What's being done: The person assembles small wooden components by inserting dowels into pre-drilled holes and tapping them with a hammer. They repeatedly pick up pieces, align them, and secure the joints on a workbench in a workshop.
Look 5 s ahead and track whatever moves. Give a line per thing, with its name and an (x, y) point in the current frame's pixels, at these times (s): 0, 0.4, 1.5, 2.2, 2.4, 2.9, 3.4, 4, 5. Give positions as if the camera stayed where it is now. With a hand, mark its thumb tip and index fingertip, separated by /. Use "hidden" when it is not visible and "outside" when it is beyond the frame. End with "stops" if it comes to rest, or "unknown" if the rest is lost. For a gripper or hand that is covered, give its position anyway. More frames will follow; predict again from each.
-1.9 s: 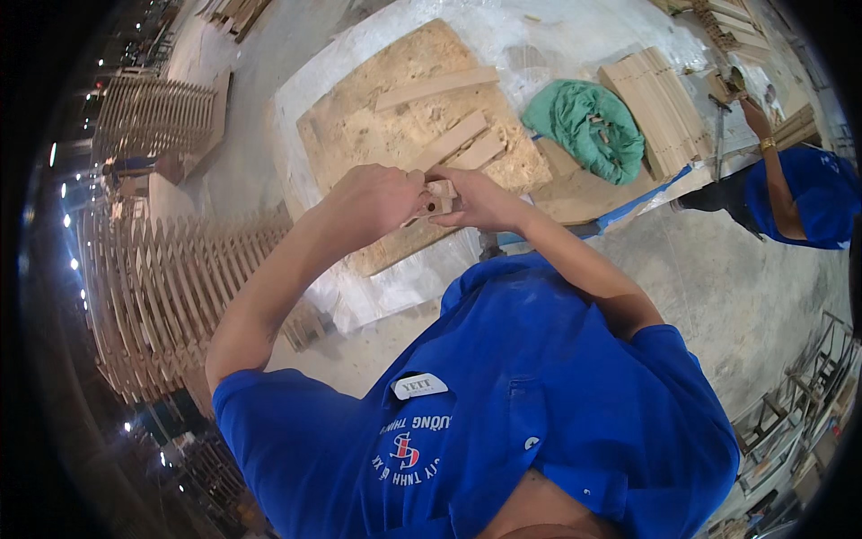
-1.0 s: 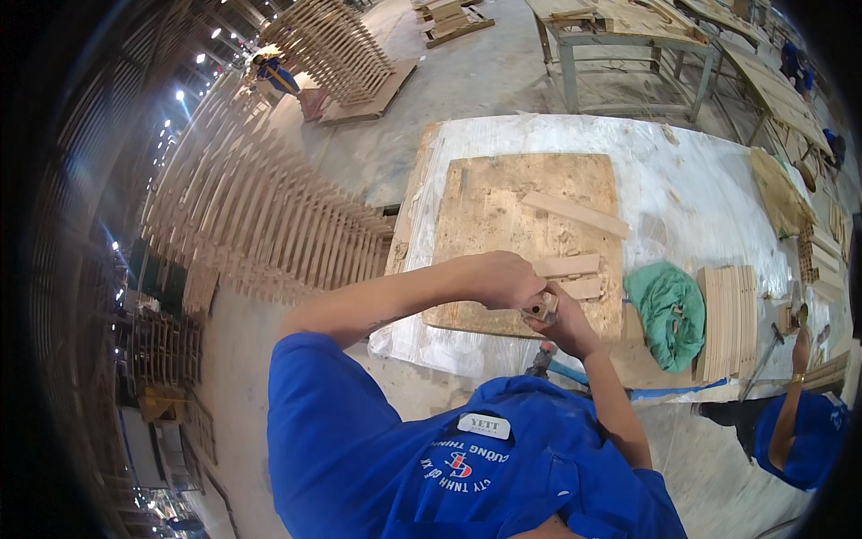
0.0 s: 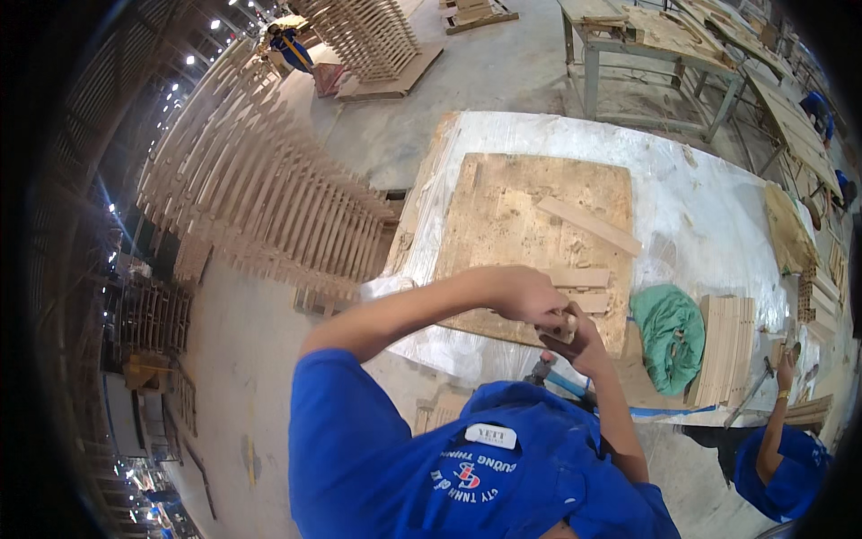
square wooden post with drilled holes: (562, 327) (563, 323) (587, 332) (590, 328) (585, 321) (580, 313) (560, 302) (550, 311) (545, 306)
left hand: (560, 327)/(545, 317) (560, 317)/(545, 311) (584, 350)/(587, 304) (424, 118)/(378, 81) (577, 292)/(559, 233) (587, 336)/(572, 295) (568, 332)/(559, 286) (543, 304)/(536, 287) (545, 299)/(518, 295)
right hand: (541, 344)/(547, 317) (553, 333)/(556, 303) (577, 323)/(585, 307) (566, 322)/(582, 311) (563, 320)/(580, 306) (560, 317)/(583, 295) (535, 322)/(559, 271) (527, 326)/(546, 286) (525, 321)/(541, 290)

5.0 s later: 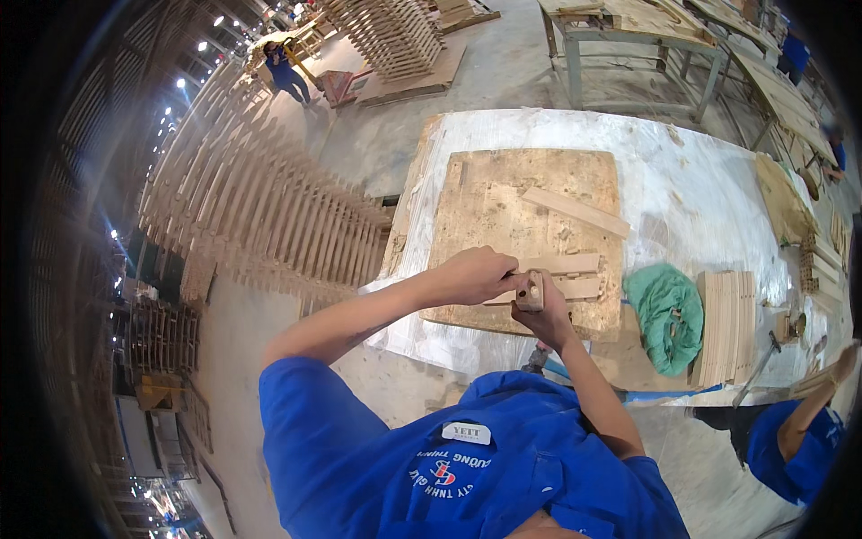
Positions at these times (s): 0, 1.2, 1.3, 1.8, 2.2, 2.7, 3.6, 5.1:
square wooden post with drilled holes: (529, 291) (526, 295) (533, 296) (518, 347) (538, 330) (548, 313) (538, 300) (544, 303)
left hand: (525, 284)/(501, 282) (512, 287)/(507, 281) (517, 288)/(520, 284) (517, 279)/(515, 277) (580, 281)/(590, 276) (584, 274)/(584, 270) (527, 310)/(523, 300) (538, 312)/(533, 302)
right hand: (511, 308)/(525, 277) (512, 308)/(521, 284) (517, 308)/(523, 285) (508, 349)/(517, 319) (515, 339)/(529, 307) (525, 322)/(543, 296) (515, 307)/(530, 282) (518, 310)/(536, 287)

